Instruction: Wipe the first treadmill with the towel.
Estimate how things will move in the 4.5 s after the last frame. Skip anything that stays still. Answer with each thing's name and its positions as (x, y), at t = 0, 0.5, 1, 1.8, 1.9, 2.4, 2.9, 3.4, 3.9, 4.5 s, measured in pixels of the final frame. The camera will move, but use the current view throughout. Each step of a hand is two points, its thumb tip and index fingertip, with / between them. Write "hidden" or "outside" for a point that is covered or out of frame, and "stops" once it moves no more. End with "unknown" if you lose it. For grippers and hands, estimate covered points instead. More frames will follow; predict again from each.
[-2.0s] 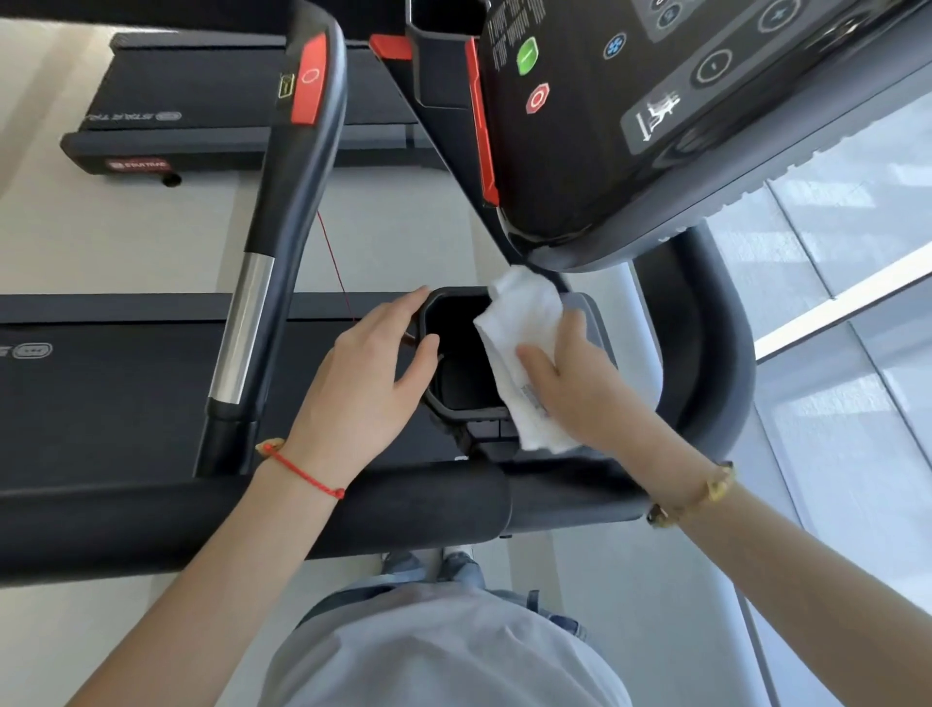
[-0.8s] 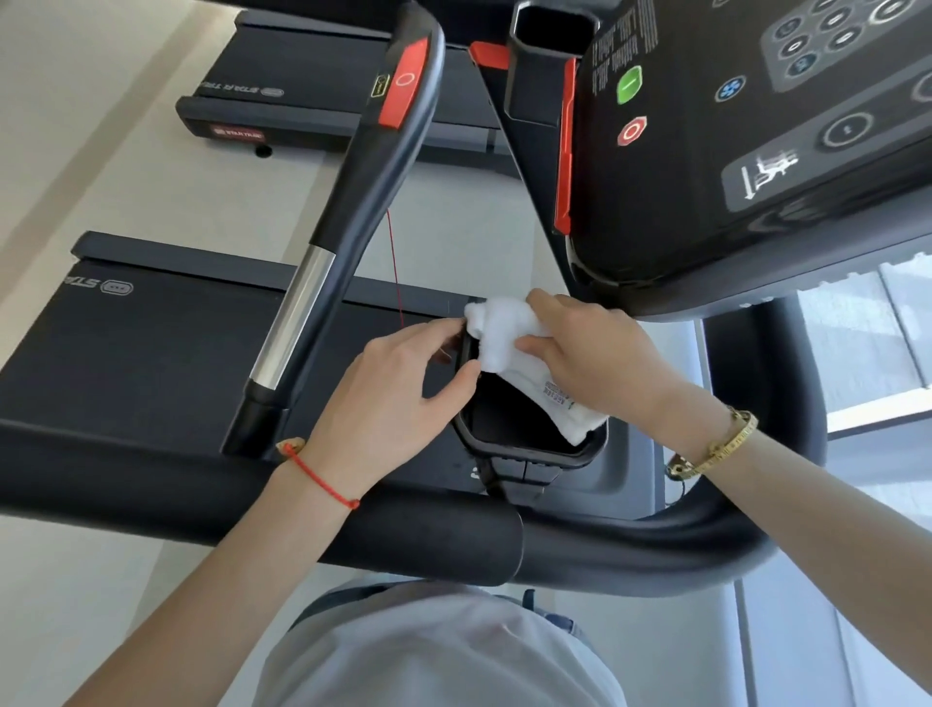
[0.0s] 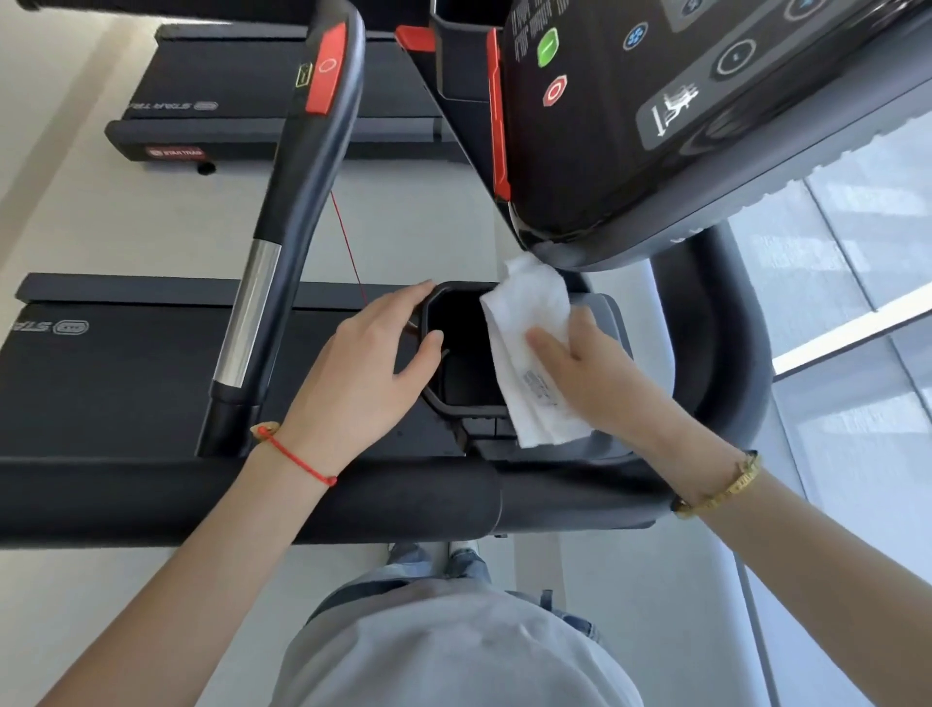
white towel: (530, 344) (517, 412) (517, 418) (528, 381) (532, 357) (513, 341) (455, 340) (446, 349) (500, 333) (528, 352)
left hand: (435, 332)/(432, 279) (426, 319)/(434, 276) (416, 316)/(431, 281) (424, 326)/(434, 276) (424, 327)/(433, 275) (423, 339)/(424, 307) (383, 345)/(395, 353) (379, 333)/(379, 310) (433, 340)/(416, 285) (443, 333)/(434, 279)
right hand: (535, 323)/(561, 341) (530, 452)/(509, 384) (505, 443)/(506, 402) (527, 374)/(568, 318) (529, 333)/(555, 310) (515, 325)/(524, 266) (446, 322)/(411, 299) (434, 332)/(403, 310) (509, 324)/(517, 267) (524, 344)/(550, 336)

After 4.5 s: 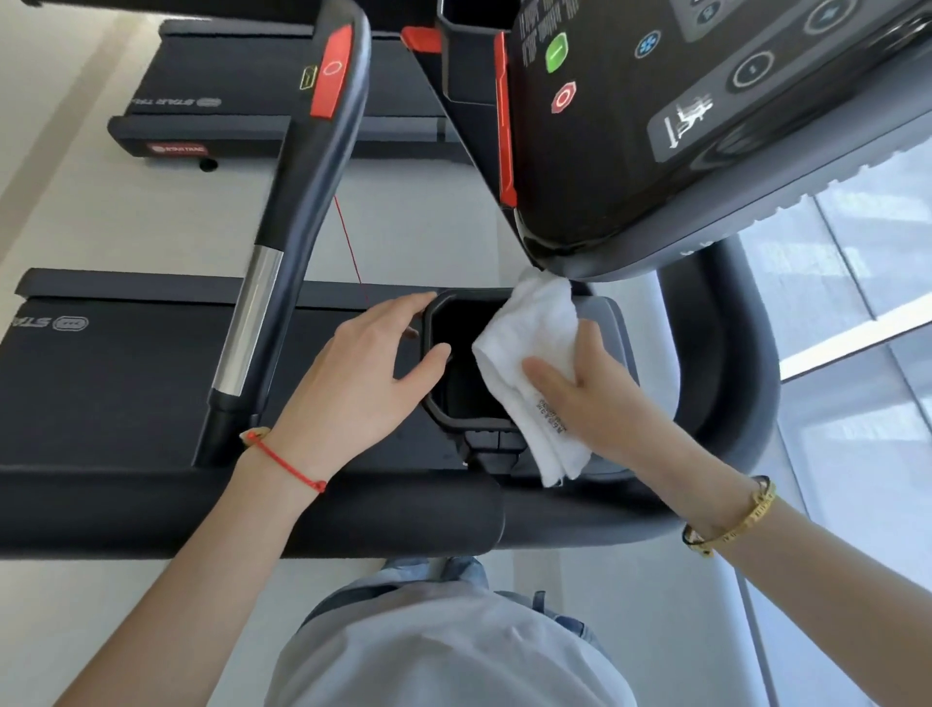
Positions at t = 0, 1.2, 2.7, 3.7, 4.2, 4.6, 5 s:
white towel: (532, 361) (483, 376) (475, 376) (468, 378) (472, 384) (485, 353) (470, 302)
left hand: (446, 343)/(438, 286) (431, 336)/(435, 287) stops
right hand: (528, 353)/(554, 345) (485, 357)/(464, 362) (479, 375)/(478, 382) (470, 368)/(495, 378) (473, 387)/(488, 376) (506, 350)/(490, 330) (484, 293)/(465, 245)

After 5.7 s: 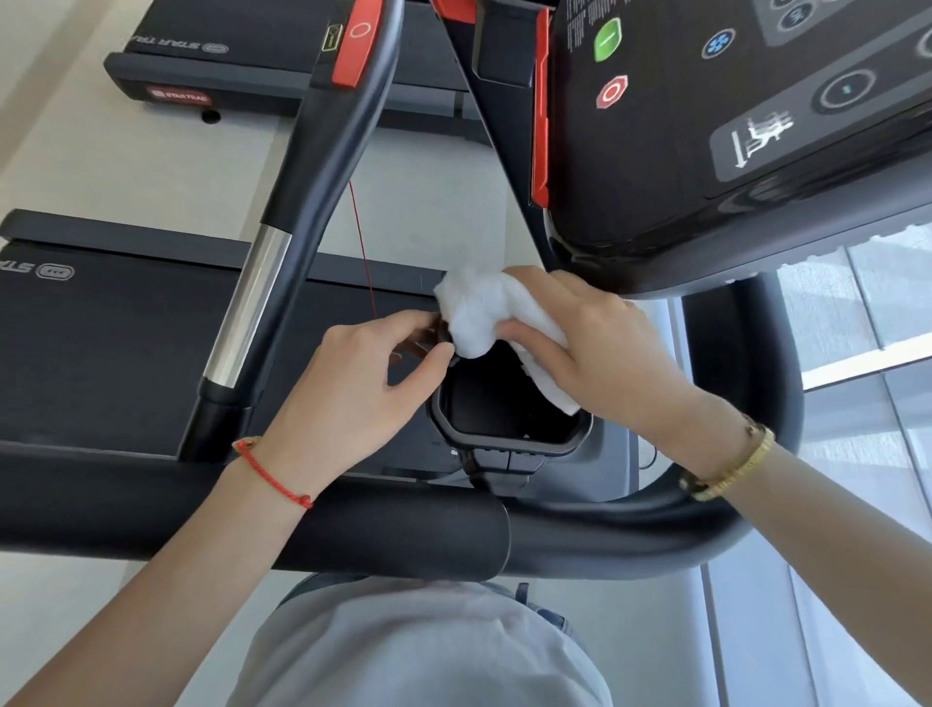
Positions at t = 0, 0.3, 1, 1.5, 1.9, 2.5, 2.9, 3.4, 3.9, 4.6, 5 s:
white towel: (502, 313) (459, 311) (546, 355) (556, 367) (568, 421) (507, 464) (493, 458) (558, 437) (611, 383) (566, 378) (531, 389)
left hand: (446, 347)/(454, 328) (447, 347)/(454, 342) (447, 346)/(457, 281) stops
right hand: (505, 317)/(500, 276) (467, 312)/(470, 277) (556, 316)/(571, 299) (546, 350)/(576, 347) (560, 448)/(588, 381) (504, 493)/(518, 434) (475, 474)/(508, 440) (590, 473)/(601, 419) (607, 395)/(640, 363) (551, 370)/(589, 337) (530, 422)/(538, 356)

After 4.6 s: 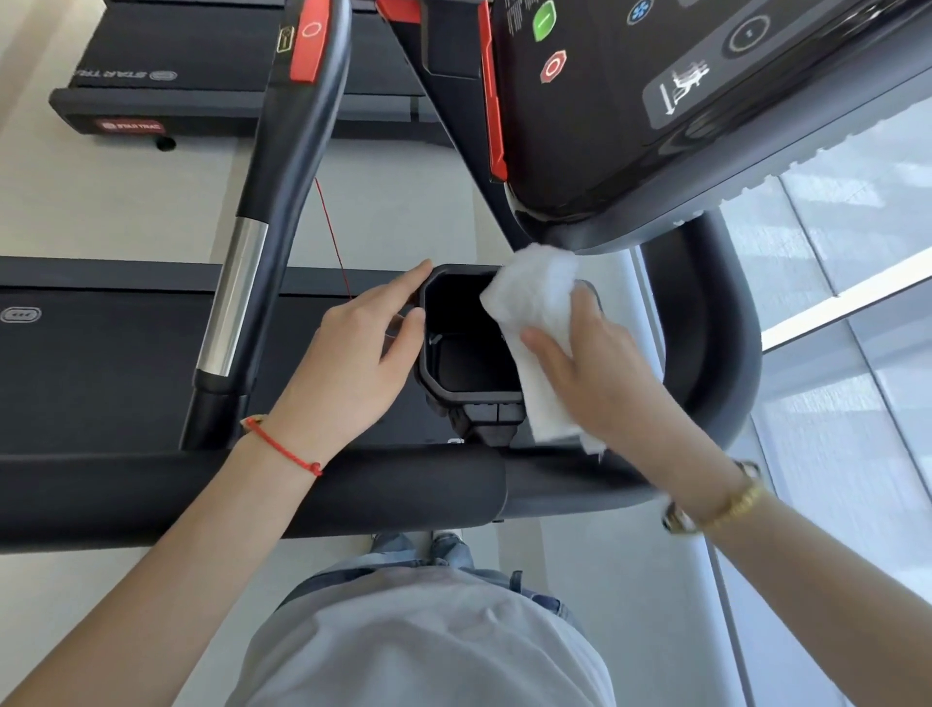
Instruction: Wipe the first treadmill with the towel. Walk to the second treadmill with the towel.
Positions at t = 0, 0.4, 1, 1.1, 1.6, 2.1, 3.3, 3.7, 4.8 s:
white towel: (542, 332) (510, 345) (472, 359) (469, 360) (486, 348) (495, 425) outside outside outside
left hand: (419, 308)/(431, 253) (418, 310)/(432, 254) (418, 308)/(428, 252) (418, 309)/(426, 251) (399, 356)/(412, 294) (364, 423)/(389, 367) outside outside unknown
right hand: (527, 324)/(559, 293) (512, 375)/(513, 314) (459, 366)/(456, 342) (472, 366)/(471, 344) (465, 354)/(483, 333) (475, 442)/(490, 383) outside outside unknown

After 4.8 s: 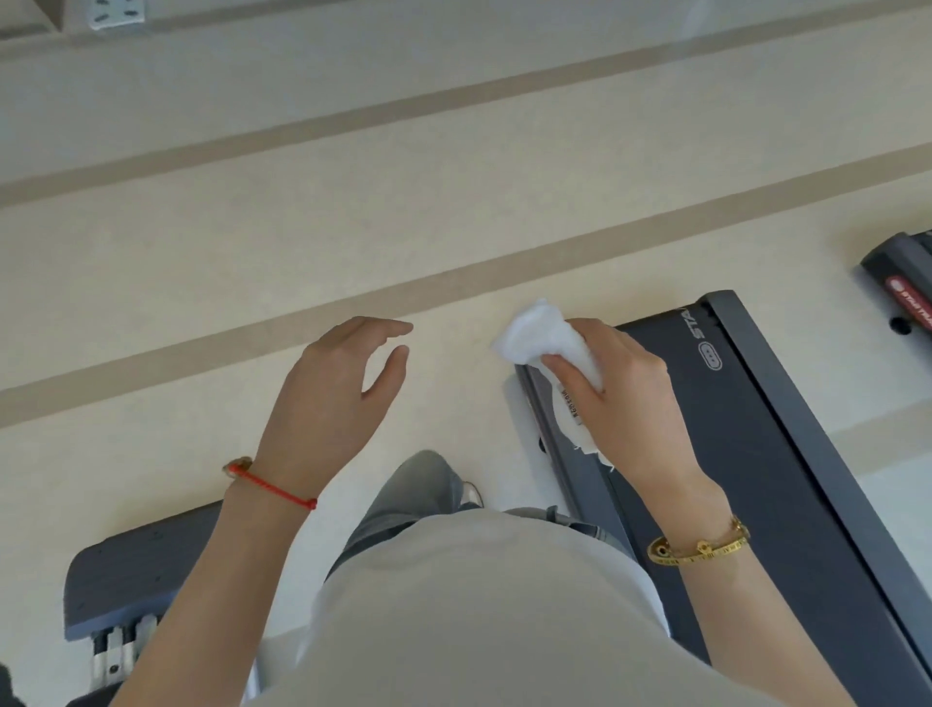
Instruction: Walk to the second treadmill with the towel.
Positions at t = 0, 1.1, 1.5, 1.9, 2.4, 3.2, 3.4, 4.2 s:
white towel: (555, 356) (634, 22) outside outside outside outside outside outside
left hand: (393, 354)/(403, 333) outside outside outside outside outside outside outside
right hand: (555, 353)/(559, 339) (631, 15)/(642, 24) outside outside outside outside outside outside

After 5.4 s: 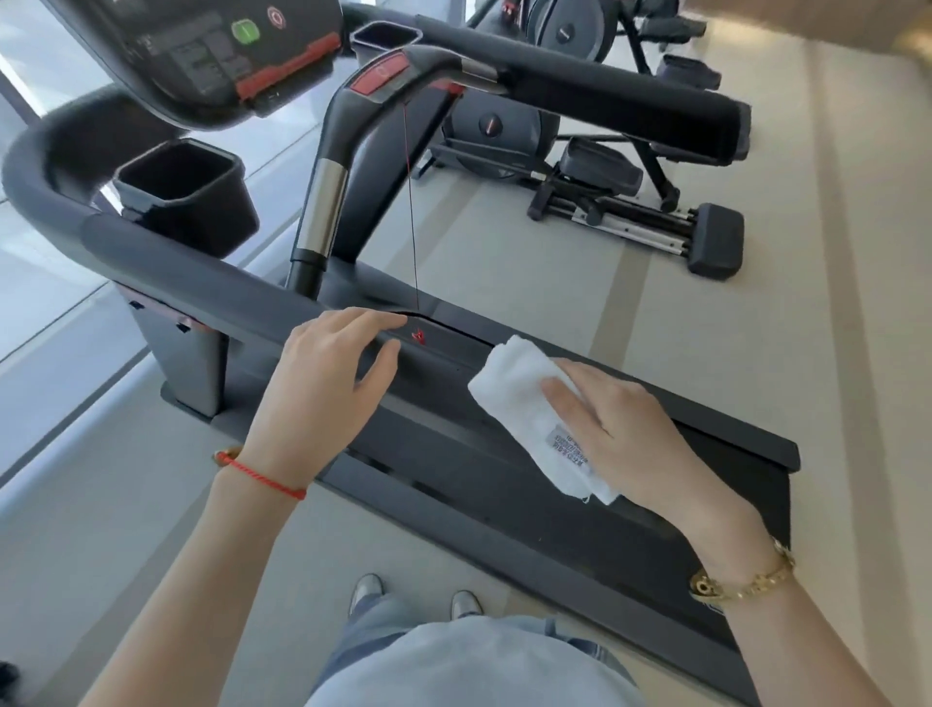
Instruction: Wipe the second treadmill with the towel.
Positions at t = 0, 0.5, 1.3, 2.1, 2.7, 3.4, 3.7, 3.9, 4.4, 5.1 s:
white towel: (536, 411) (468, 387) (367, 343) (496, 392) (632, 462) (653, 478) (654, 469) (652, 477) (617, 456) (483, 393)
left hand: (389, 344)/(400, 322) (326, 309)/(344, 301) (268, 291)/(285, 288) (400, 337)/(415, 336) (525, 390)/(527, 404) (529, 384)/(535, 399) (527, 383)/(534, 400) (525, 381)/(533, 401) (527, 384)/(533, 395) (402, 347)/(415, 340)
right hand: (548, 375)/(524, 368) (459, 363)/(490, 378) (351, 307)/(382, 337) (512, 361)/(521, 410) (649, 448)/(640, 442) (659, 466)/(654, 441) (667, 445)/(641, 443) (654, 467)/(649, 438) (625, 451)/(616, 421) (465, 383)/(503, 372)

